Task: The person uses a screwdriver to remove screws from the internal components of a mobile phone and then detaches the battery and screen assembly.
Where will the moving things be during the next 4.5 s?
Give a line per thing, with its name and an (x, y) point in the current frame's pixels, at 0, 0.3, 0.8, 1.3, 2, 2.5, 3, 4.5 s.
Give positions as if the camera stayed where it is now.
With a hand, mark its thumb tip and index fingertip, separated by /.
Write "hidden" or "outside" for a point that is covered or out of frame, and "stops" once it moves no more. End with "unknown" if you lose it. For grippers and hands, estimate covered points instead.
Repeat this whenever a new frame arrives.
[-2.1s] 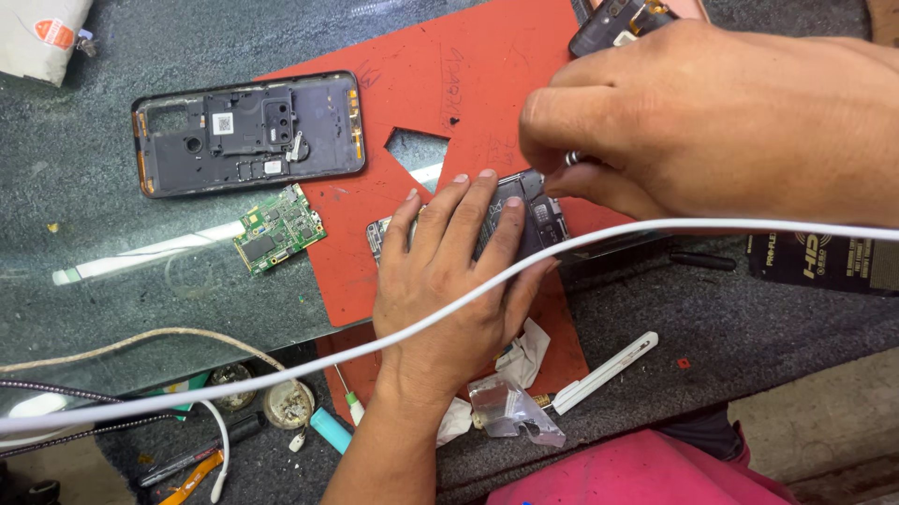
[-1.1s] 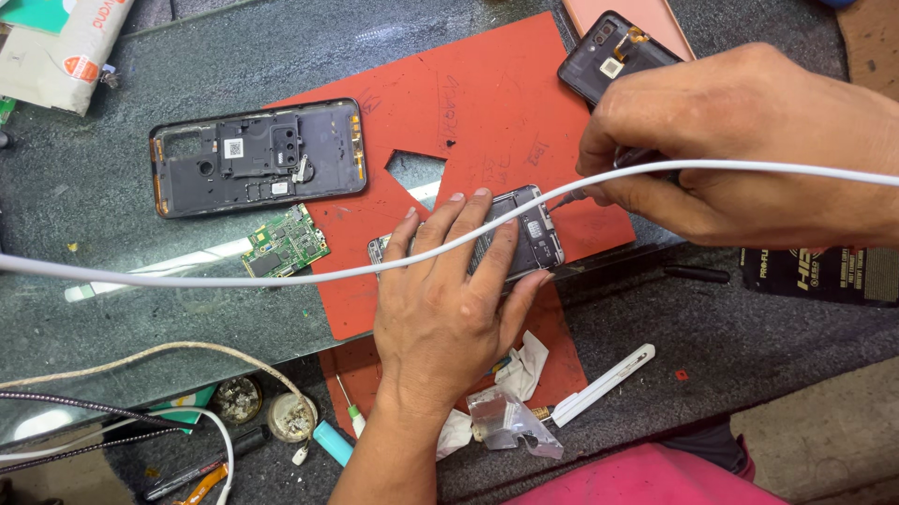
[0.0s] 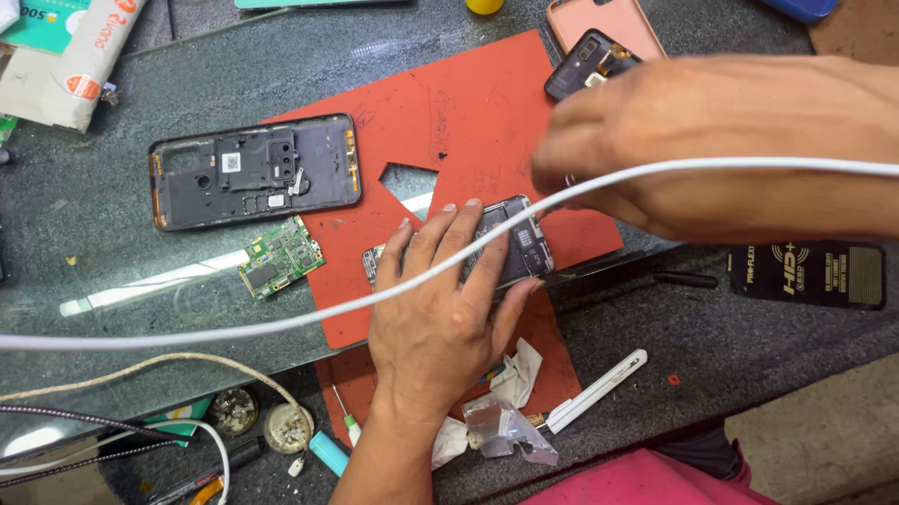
dark precision screwdriver: (569, 184) (559, 204) (567, 197) (564, 209) (579, 223) hidden hidden hidden
right hand: (613, 195)/(569, 163) (613, 220)/(546, 177) (600, 218)/(606, 183) (574, 219)/(586, 188) (567, 263)/(580, 218) (568, 267)/(509, 262) (557, 265)/(518, 253) (570, 268)/(559, 240)

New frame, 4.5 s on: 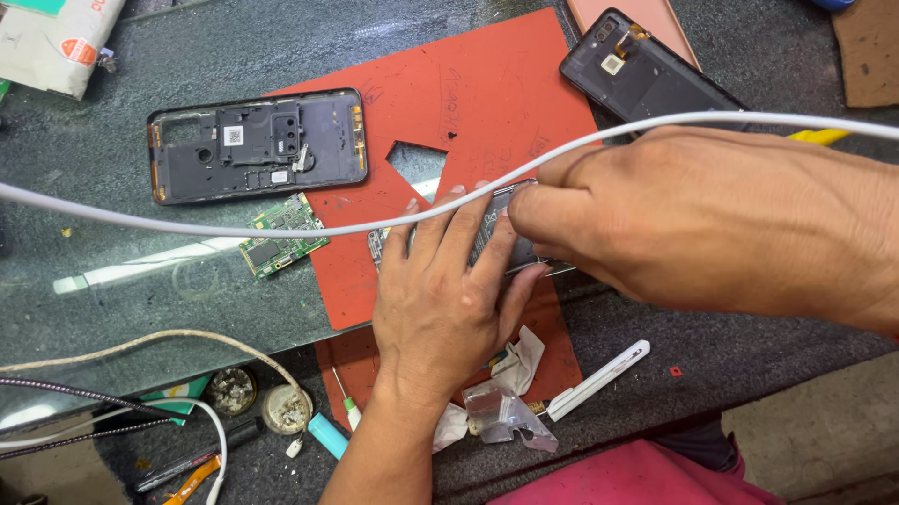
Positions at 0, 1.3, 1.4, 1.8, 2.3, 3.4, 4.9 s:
dark precision screwdriver: hidden (587, 195) (606, 186) (598, 183) (593, 202) (589, 203) hidden
left hand: (539, 271)/(509, 209) (529, 270)/(504, 201) (525, 268)/(486, 195) (521, 275)/(482, 202) (518, 265)/(473, 208) stops
right hand: (586, 255)/(576, 226) (603, 218)/(605, 161) (611, 228)/(572, 181) (640, 193)/(662, 168) (646, 217)/(588, 208) (604, 227)/(583, 221) (592, 260)/(536, 251)

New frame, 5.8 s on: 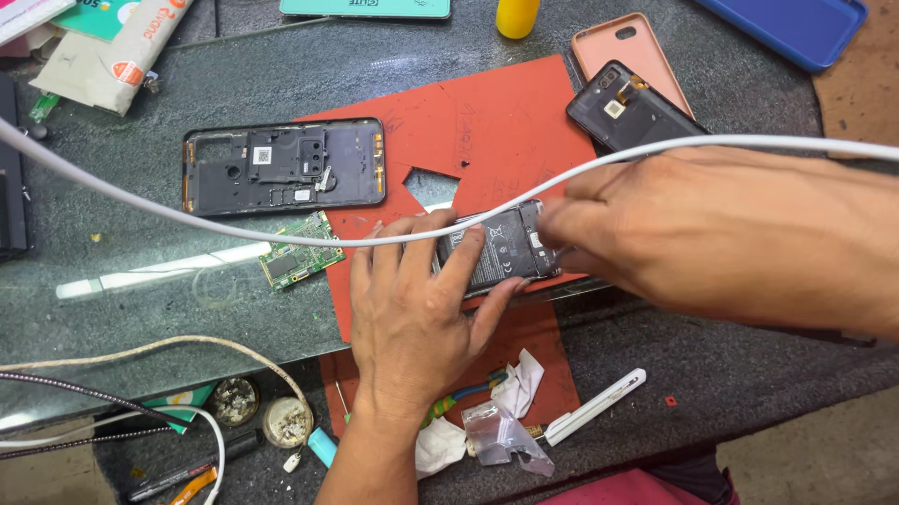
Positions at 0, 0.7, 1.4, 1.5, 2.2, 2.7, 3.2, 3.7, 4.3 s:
dark precision screwdriver: (566, 250) (587, 246) (610, 242) (617, 245) hidden hidden hidden (580, 253) hidden
right hand: (601, 283)/(611, 250) (602, 303)/(537, 275) (599, 266)/(594, 232) (613, 265)/(605, 243) (612, 284)/(558, 271) (637, 277)/(563, 262) (613, 281)/(597, 246) (609, 271)/(618, 240) (582, 286)/(566, 247)

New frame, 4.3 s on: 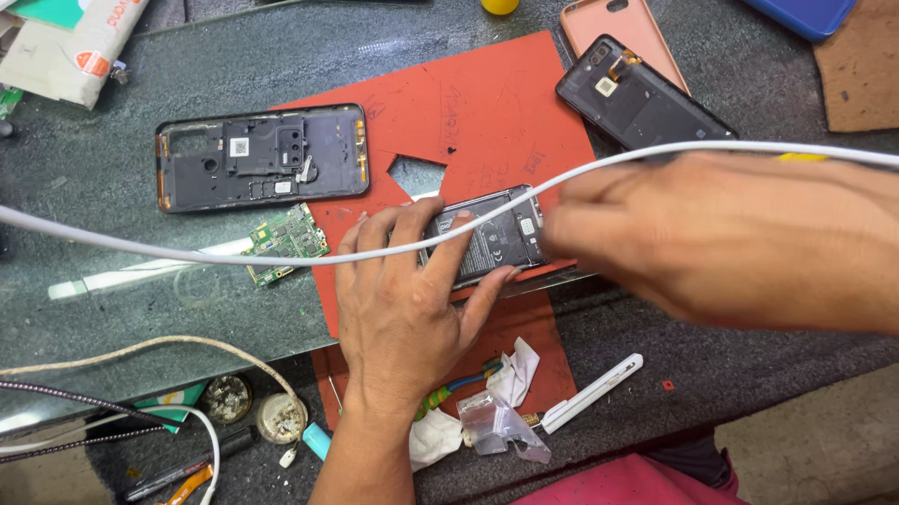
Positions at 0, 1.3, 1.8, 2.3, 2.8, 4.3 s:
opened smartphone with exposed battery: (461, 244) (481, 270) (513, 133) (468, 142) (466, 152) (445, 211)
left hand: (508, 277)/(465, 221) (512, 316)/(487, 221) (591, 324)/(413, 180) (463, 232)/(474, 196) (466, 248)/(456, 170) (391, 232)/(430, 193)
right hand: (573, 271)/(556, 230) (683, 336)/(681, 314) (587, 195)/(554, 179) (560, 208)/(520, 163) (565, 207)/(524, 156) (540, 250)/(506, 198)

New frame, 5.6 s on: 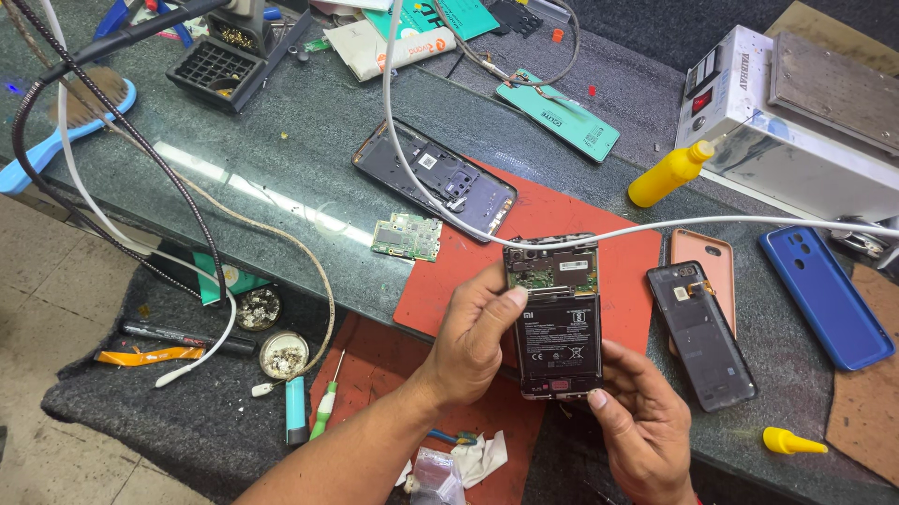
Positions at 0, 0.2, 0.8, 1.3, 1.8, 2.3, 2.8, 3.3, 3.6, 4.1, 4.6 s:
opened smartphone with exposed battery: (555, 317) (550, 317) (547, 324) (549, 324) (541, 329) (576, 306) (567, 324) (606, 309) (605, 304) (549, 309) (533, 289)
left hand: (518, 287)/(556, 277) (514, 275)/(548, 263) (502, 264)/(539, 278) (520, 289)/(550, 282) (491, 269)/(521, 264) (560, 332)/(606, 316) (561, 346)/(580, 289) (574, 344)/(587, 296) (566, 338)/(581, 295) (496, 274)/(577, 283) (481, 250)/(566, 265)
right hand: (597, 393)/(597, 342) (595, 395)/(595, 343) (599, 398)/(592, 345) (603, 396)/(596, 343) (596, 398)/(589, 347) (629, 384)/(621, 331) (564, 393)/(587, 354) (619, 395)/(625, 334) (605, 393)/(626, 332) (574, 406)/(575, 341) (559, 398)/(577, 396)

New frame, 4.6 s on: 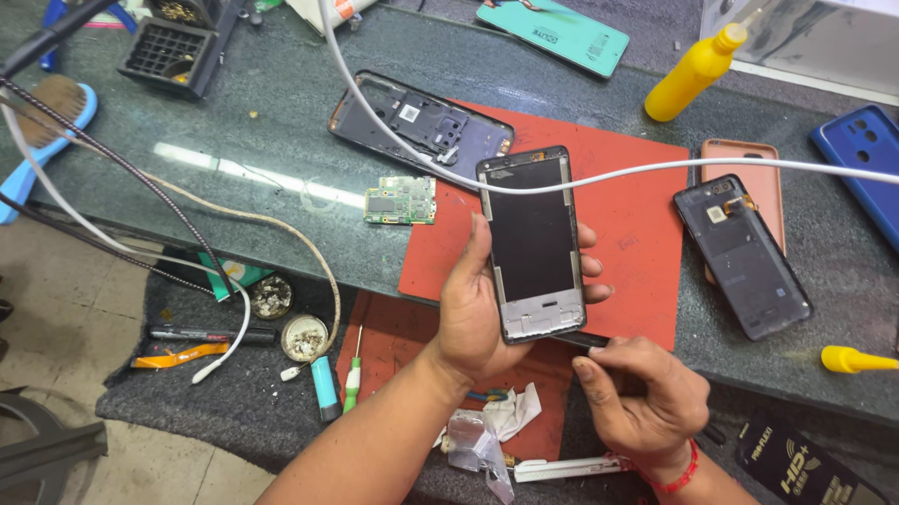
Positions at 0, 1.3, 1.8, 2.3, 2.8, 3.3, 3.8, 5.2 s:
opened smartphone with exposed battery: (532, 244) (556, 253) (554, 256) (563, 257) (586, 264) (566, 276) (594, 302) (565, 333)
left hand: (468, 213)/(565, 210) (500, 233)/(575, 244) (495, 228)/(575, 248) (502, 234)/(591, 246) (547, 249)/(604, 253) (508, 238)/(608, 254) (549, 270)/(631, 275) (563, 282)/(547, 271)
right hand: (583, 352)/(602, 347) (542, 370)/(570, 347) (544, 372)/(559, 342) (546, 375)/(560, 344) (568, 343)/(581, 336) (589, 367)/(602, 368) (630, 330)/(640, 326) (594, 344)/(610, 334)

